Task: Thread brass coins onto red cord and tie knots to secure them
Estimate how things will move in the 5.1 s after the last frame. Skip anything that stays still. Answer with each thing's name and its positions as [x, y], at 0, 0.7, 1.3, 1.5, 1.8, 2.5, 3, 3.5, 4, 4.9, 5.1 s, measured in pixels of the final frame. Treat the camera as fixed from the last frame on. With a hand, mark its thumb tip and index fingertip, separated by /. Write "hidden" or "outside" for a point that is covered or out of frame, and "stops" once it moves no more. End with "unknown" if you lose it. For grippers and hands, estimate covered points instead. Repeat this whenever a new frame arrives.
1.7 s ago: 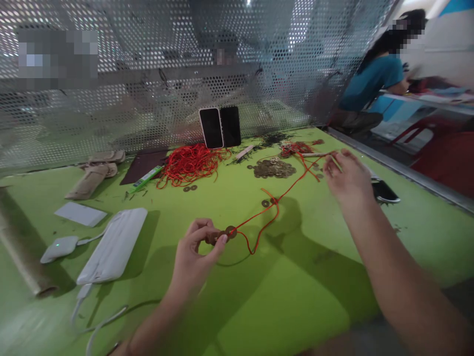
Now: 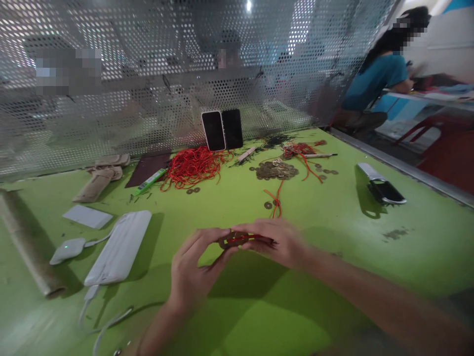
red cord strung with brass coins: [234, 239] [237, 244] [235, 248] [234, 251] [234, 250] [236, 246] [234, 250] [235, 246] [233, 244] [216, 232] [216, 232]
left hand: [230, 248]/[229, 234] [232, 253]/[235, 245] [234, 255]/[233, 240] [236, 258]/[232, 243] [234, 257]/[235, 241] [230, 254]/[229, 240] [231, 254]/[235, 241] [231, 251]/[235, 238] [234, 253]/[234, 233] [219, 232]/[217, 237] [218, 232]/[216, 238]
right hand: [245, 249]/[231, 232] [243, 255]/[234, 233] [248, 254]/[239, 239] [249, 258]/[240, 243] [249, 257]/[241, 241] [250, 254]/[242, 238] [249, 257]/[240, 241] [246, 254]/[241, 238] [247, 253]/[241, 241] [282, 198]/[280, 198] [304, 188]/[302, 187]

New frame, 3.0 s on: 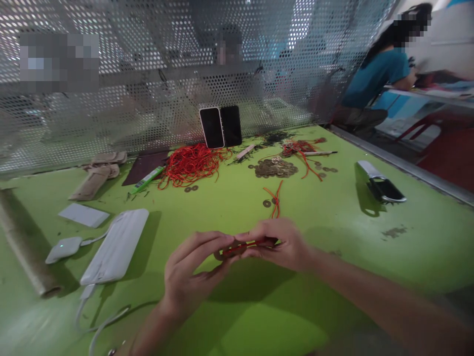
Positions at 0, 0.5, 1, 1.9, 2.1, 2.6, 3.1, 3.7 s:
red cord strung with brass coins: [231, 249] [232, 245] [230, 243] [213, 230] [213, 231] [225, 252] [222, 250] [221, 243]
left hand: [229, 253]/[232, 240] [228, 250]/[232, 237] [232, 252]/[232, 231] [217, 230]/[215, 236] [216, 231]/[214, 237] [233, 250]/[229, 259] [232, 247]/[229, 256] [232, 243]/[228, 250]
right hand: [246, 257]/[238, 241] [244, 254]/[238, 237] [245, 252]/[239, 240] [280, 196]/[278, 196] [303, 186]/[301, 185] [281, 199]/[266, 197] [281, 201]/[273, 205] [267, 211]/[264, 209]

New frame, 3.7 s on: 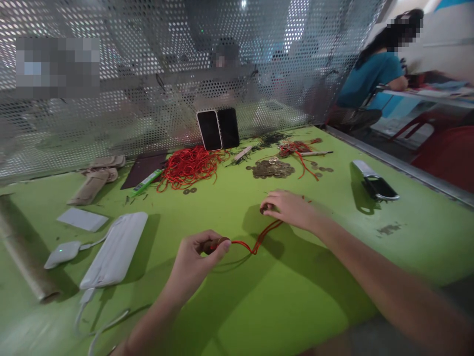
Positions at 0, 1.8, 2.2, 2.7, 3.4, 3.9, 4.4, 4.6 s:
red cord strung with brass coins: [220, 244] [207, 229] [220, 253] [223, 251] [228, 254] stops
brass coin: [263, 210] hidden hidden [247, 225] [243, 230] [241, 232] [240, 232] [238, 238]
left hand: [231, 244]/[227, 251] [213, 229]/[209, 235] [230, 253]/[228, 258] [234, 252]/[233, 260] [241, 256]/[235, 264] [241, 257]/[234, 264] [239, 256]/[233, 263] [239, 254]/[230, 264]
right hand: [265, 212]/[263, 210] [324, 155]/[315, 170] [263, 200]/[266, 206] [242, 238]/[233, 225] [244, 226]/[244, 225] [243, 231]/[242, 229] [244, 234]/[242, 232] [242, 240]/[238, 239]

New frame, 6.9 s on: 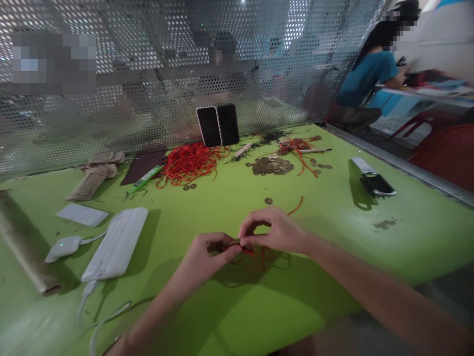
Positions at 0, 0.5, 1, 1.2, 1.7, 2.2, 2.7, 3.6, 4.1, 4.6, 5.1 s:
red cord strung with brass coins: [231, 245] [228, 245] [232, 244] [231, 245] [231, 240] [228, 237] [231, 241] [228, 249] [228, 245] [226, 243] [225, 234]
brass coin: hidden hidden hidden hidden [282, 199] [295, 202] [246, 240] [242, 242] [240, 244] [239, 241] [236, 231]
left hand: [242, 248]/[243, 251] [240, 246]/[240, 252] [241, 246]/[240, 250] [241, 247]/[241, 251] [234, 241]/[232, 246] [232, 238]/[230, 241] [237, 242]/[235, 249] [242, 253]/[244, 255] [238, 247]/[236, 250] [236, 244]/[235, 247] [231, 238]/[231, 240]
right hand: [242, 247]/[240, 240] [240, 247]/[238, 242] [246, 240]/[244, 234] [243, 245]/[241, 239] [280, 195]/[282, 187] [291, 197]/[294, 188] [243, 239]/[241, 229] [239, 252]/[237, 247] [298, 162]/[300, 159] [292, 169]/[290, 161] [241, 242]/[229, 229]

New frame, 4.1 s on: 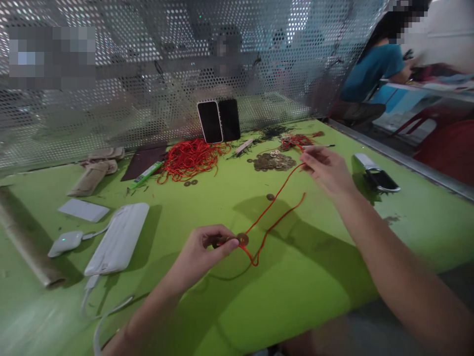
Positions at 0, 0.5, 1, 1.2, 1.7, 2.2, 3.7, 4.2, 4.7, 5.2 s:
red cord strung with brass coins: [230, 240] [228, 239] [227, 230] [227, 230] [227, 233] [224, 234] [230, 237] [229, 236] [226, 238] [227, 225]
brass coin: [242, 239] [241, 237] [238, 227] [237, 230] [237, 232] [235, 231] [241, 235] [240, 233] [236, 229] [233, 226]
left hand: [240, 242]/[238, 246] [238, 239]/[237, 243] [233, 233]/[233, 236] [233, 232]/[233, 234] [234, 235]/[234, 239] [232, 232]/[233, 233] [240, 238]/[238, 244] [237, 236]/[237, 239] [238, 237]/[239, 240] [229, 228]/[228, 232]
right hand: [301, 158]/[304, 154] [295, 164]/[293, 157] [244, 238]/[231, 225] [242, 242]/[232, 228] [242, 242]/[232, 228] [241, 244]/[229, 220] [245, 234]/[240, 235] [248, 234]/[234, 228] [242, 240]/[235, 237] [324, 151]/[323, 152]

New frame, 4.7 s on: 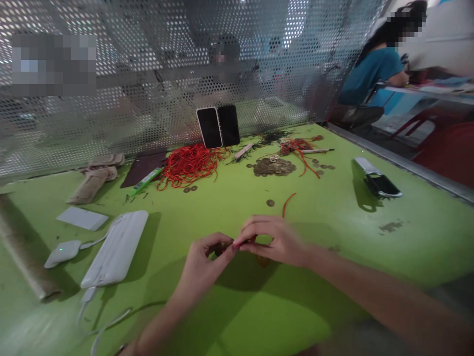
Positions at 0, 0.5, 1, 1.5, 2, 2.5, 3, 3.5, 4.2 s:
red cord strung with brass coins: [226, 247] [227, 234] [225, 236] [223, 240] [225, 235] [227, 240] [229, 242] [230, 239] [223, 241]
left hand: [238, 246]/[239, 249] [229, 236]/[228, 241] [229, 237]/[227, 242] [230, 239]/[228, 245] [227, 238]/[225, 243] [231, 240]/[230, 247] [234, 249]/[228, 228] [235, 247]/[236, 231] [231, 242]/[229, 251]
right hand: [242, 250]/[235, 247] [323, 158]/[323, 159] [343, 145]/[347, 147] [232, 245]/[238, 237] [241, 234]/[241, 238] [239, 249]/[233, 233] [243, 247]/[236, 236] [244, 247]/[236, 235] [248, 231]/[243, 229]

